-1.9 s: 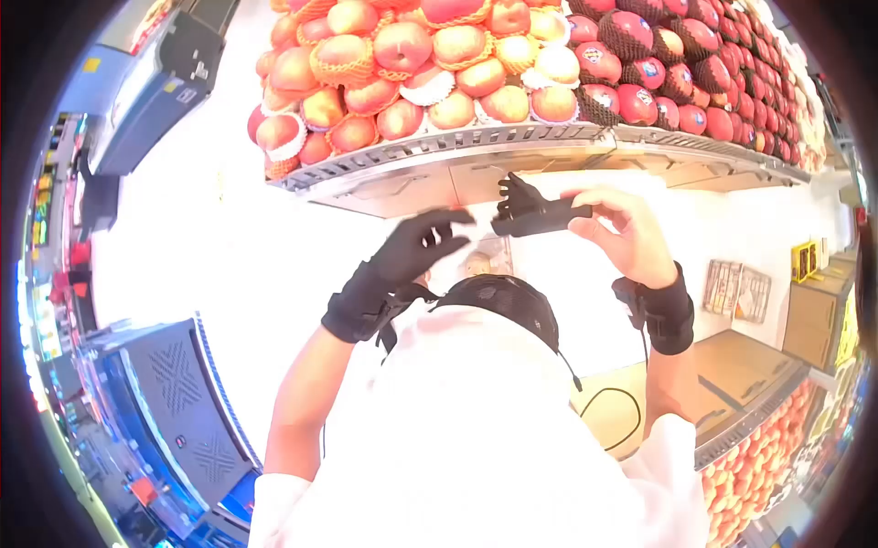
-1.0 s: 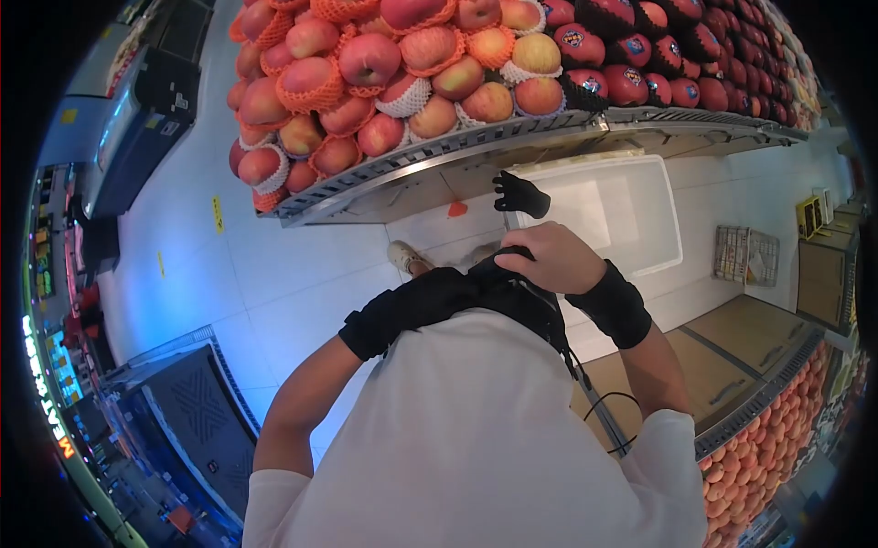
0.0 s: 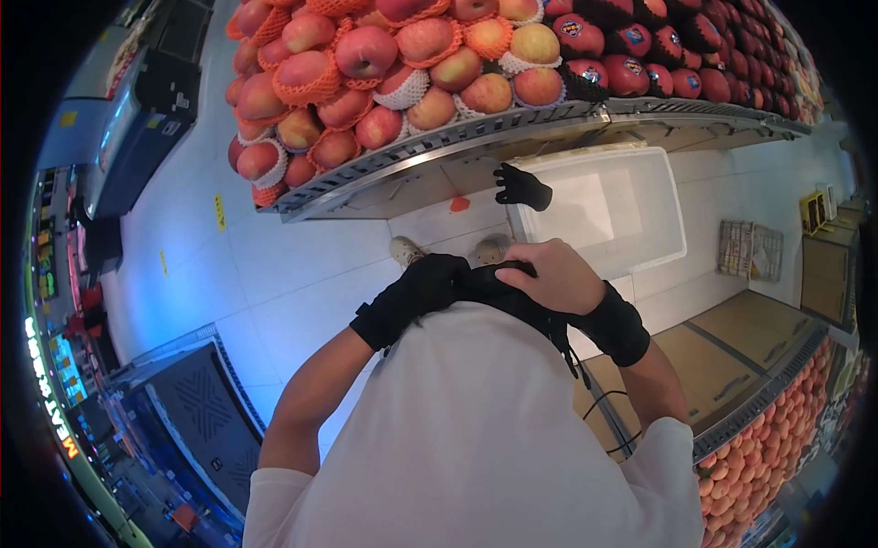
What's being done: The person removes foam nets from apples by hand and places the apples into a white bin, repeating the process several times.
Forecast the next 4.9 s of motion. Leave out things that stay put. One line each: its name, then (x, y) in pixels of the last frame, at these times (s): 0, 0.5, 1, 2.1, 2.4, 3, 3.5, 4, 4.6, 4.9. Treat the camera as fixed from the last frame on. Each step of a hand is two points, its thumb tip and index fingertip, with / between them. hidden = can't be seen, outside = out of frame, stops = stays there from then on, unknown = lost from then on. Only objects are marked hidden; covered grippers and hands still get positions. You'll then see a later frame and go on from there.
black phone: (510, 271) (483, 277) hidden hidden hidden hidden hidden hidden hidden hidden
small black cap: hidden hidden hidden hidden hidden hidden hidden (463, 251) (547, 147) (514, 173)
left hand: (461, 287)/(467, 278) (444, 302)/(457, 291) (452, 306)/(458, 300) (457, 290)/(464, 279) (419, 199)/(435, 198) (414, 193)/(431, 192) (419, 194)/(436, 188) (392, 187)/(415, 191) (535, 335)/(557, 305) (528, 338)/(546, 319)
right hand: (504, 274)/(514, 267) (479, 281)/(493, 271) (485, 298)/(486, 292) (492, 282)/(490, 279) (448, 313)/(425, 290) (427, 337)/(398, 315) (454, 333)/(421, 312) (483, 266)/(455, 236) (541, 161)/(548, 135) (501, 197)/(522, 155)

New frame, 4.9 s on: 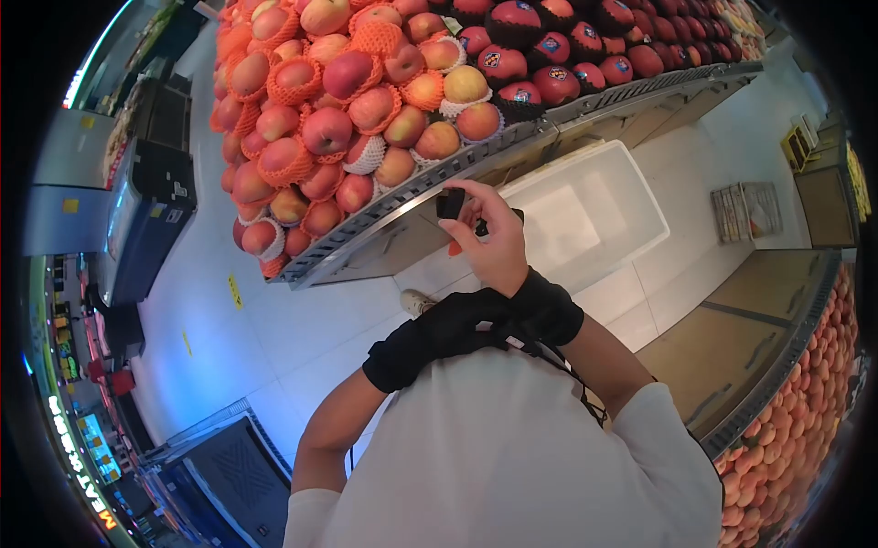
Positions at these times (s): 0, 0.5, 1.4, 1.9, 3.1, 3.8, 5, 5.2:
small black cap: (450, 203) (443, 221) (484, 232) (482, 329) hidden hidden hidden hidden
left hand: (505, 342)/(518, 322) (499, 330)/(512, 324) (456, 285)/(457, 267) (466, 300)/(470, 292) (463, 314)/(465, 307) (442, 317)/(445, 318) (486, 303)/(495, 299) (489, 304)/(493, 301)
right hand: (445, 225)/(452, 187) (437, 241)/(444, 205) (482, 251)/(482, 230) (487, 345)/(489, 321) (473, 305)/(475, 304) (478, 294)/(476, 289) (510, 292)/(513, 287) (519, 290)/(524, 287)

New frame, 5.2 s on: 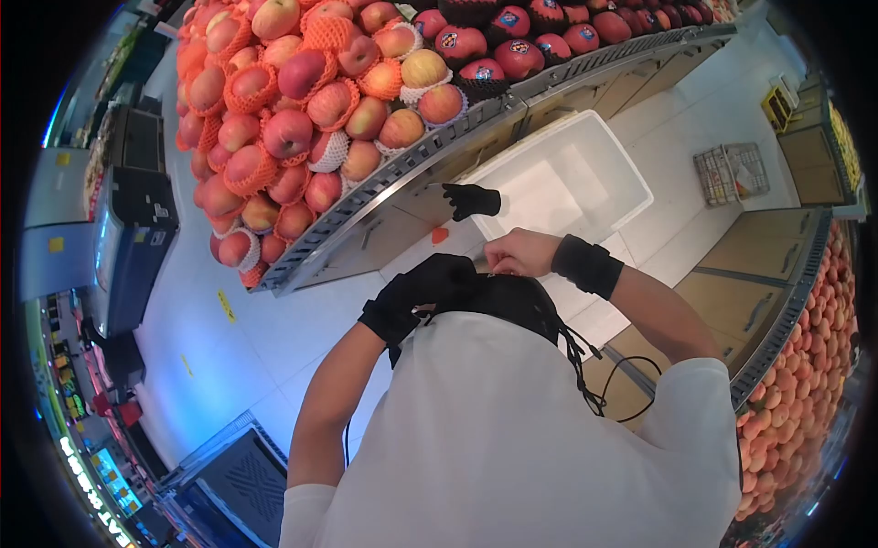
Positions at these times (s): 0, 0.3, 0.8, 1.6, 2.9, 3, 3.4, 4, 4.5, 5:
black glove: (472, 200) (472, 200) (472, 200) (460, 200) (414, 202) (412, 207) (402, 200) (418, 181) stops
left hand: (469, 290)/(473, 286) (474, 285)/(465, 287) (470, 287)/(465, 286) (402, 268)/(404, 261) (423, 228)/(421, 222) (421, 224)/(415, 216) (411, 217)/(406, 217) (451, 225)/(446, 226) (461, 223)/(455, 225) (445, 221)/(439, 217)
right hand: (498, 272)/(503, 268) (532, 273)/(539, 271) (556, 300)/(559, 296) (469, 193)/(476, 197) (421, 196)/(414, 198) (417, 203)/(413, 211) (413, 198)/(414, 213) (428, 178)/(409, 172) (426, 170)/(401, 163) (416, 185)/(392, 172)

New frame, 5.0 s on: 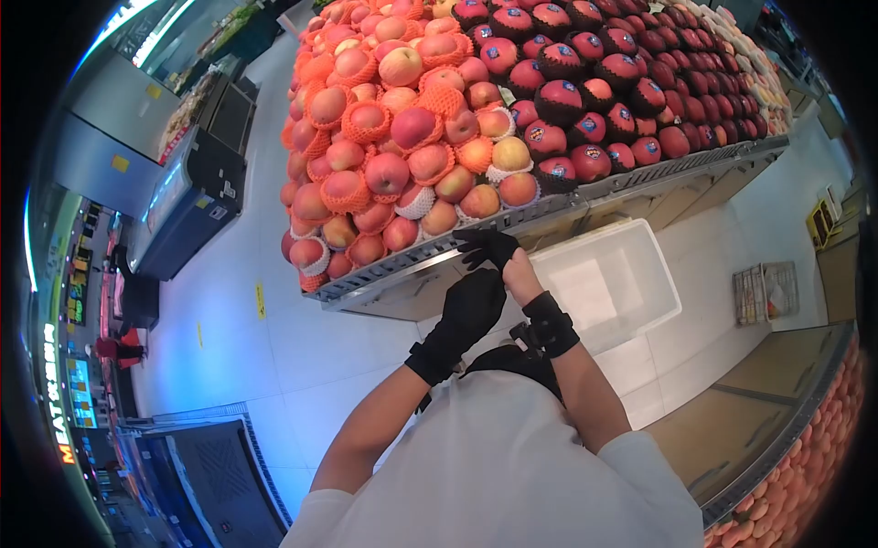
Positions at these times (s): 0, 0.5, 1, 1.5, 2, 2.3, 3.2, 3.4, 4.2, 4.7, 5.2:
black glove: (490, 248) (513, 243) (504, 233) (510, 220) (492, 217) hidden hidden hidden hidden hidden hidden
left hand: (500, 288)/(496, 283) (497, 275)/(494, 262) (506, 284)/(505, 271) (506, 285)/(504, 277) (478, 284)/(487, 275) (457, 247)/(460, 234) (420, 345)/(426, 343) (447, 329)/(452, 324) (480, 289)/(485, 282) (451, 294)/(449, 288) (368, 273)/(369, 266)
right hand: (485, 252)/(469, 236) (505, 282)/(497, 263) (492, 220)/(487, 197) (500, 199)/(494, 177) (485, 189)/(477, 170) (433, 238)/(427, 231) (400, 363)/(331, 333) (400, 369)/(330, 308) (478, 206)/(479, 230) (441, 219)/(437, 220) (410, 230)/(419, 233)

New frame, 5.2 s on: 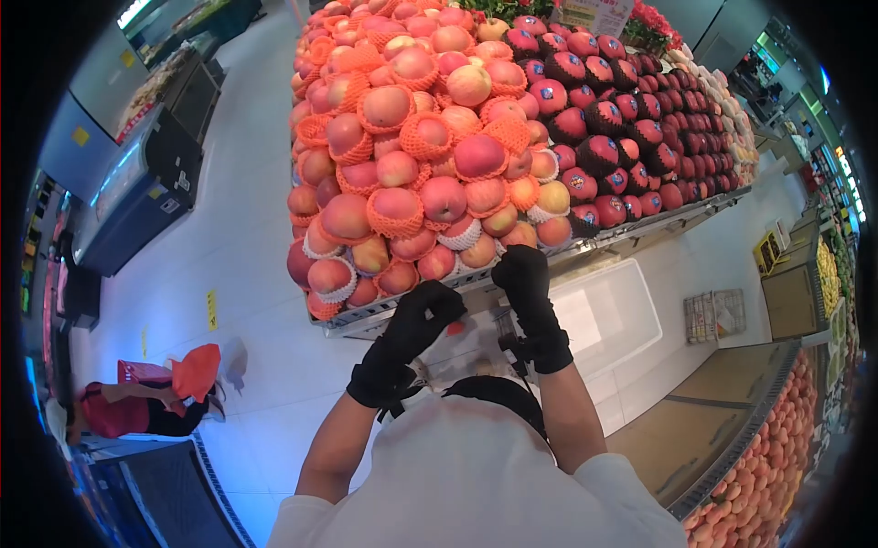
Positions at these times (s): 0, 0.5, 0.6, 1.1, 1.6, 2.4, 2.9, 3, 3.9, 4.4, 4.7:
left hand: (458, 314)/(457, 307) (327, 317)/(322, 326) (316, 306)/(311, 317) (270, 294)/(280, 313) (388, 315)/(404, 296) (243, 229)/(257, 227) (275, 202)/(286, 197) (260, 196)/(275, 192) (286, 286)/(291, 292) (301, 262)/(308, 281) (317, 251)/(329, 269)
right hand: (495, 270)/(506, 275) (500, 287)/(510, 295) (502, 277)/(509, 288) (479, 250)/(486, 253) (382, 206)/(392, 212) (306, 316)/(305, 304) (276, 314)/(290, 314) (276, 315)/(289, 316) (463, 260)/(480, 274) (498, 238)/(512, 253) (521, 233)/(522, 231)

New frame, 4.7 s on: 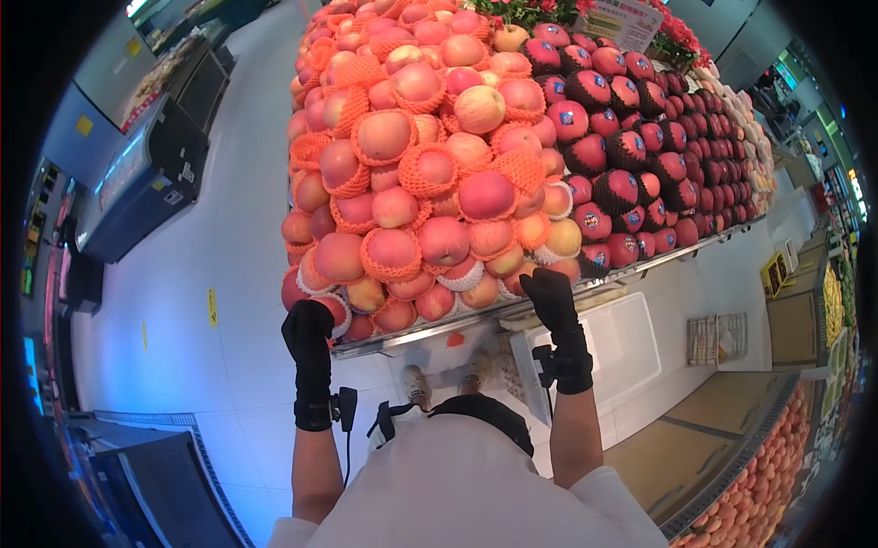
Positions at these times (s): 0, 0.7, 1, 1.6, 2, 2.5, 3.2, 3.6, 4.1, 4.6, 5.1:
flat orange foam net: (359, 71) (359, 71) (359, 71) (359, 71) (360, 53) (419, 149) (416, 219) (432, 245) (415, 287) (487, 286) (527, 308)
crumpled orange foam net: (309, 149) (309, 149) (309, 149) (309, 149) (309, 149) (299, 149) (360, 260) (361, 271) (404, 294) (464, 332) (507, 335)
left hand: (307, 307)/(320, 324) (293, 298)/(320, 309) (277, 286)/(294, 283) (263, 277)/(263, 266) (275, 217)/(266, 196) (293, 162)/(286, 152) (342, 274)/(342, 254) (350, 277)/(344, 255) (400, 284)/(389, 271) (460, 310)/(458, 285) (508, 311)/(498, 302)
right hand: (525, 286)/(527, 285) (513, 178)/(515, 175) (452, 108)/(446, 74) (384, 86)/(367, 85) (385, 63)/(377, 47) (446, 166)/(454, 154) (441, 241)/(442, 224) (457, 260)/(470, 223) (427, 306)/(432, 272) (501, 295)/(512, 282) (530, 320)/(537, 303)

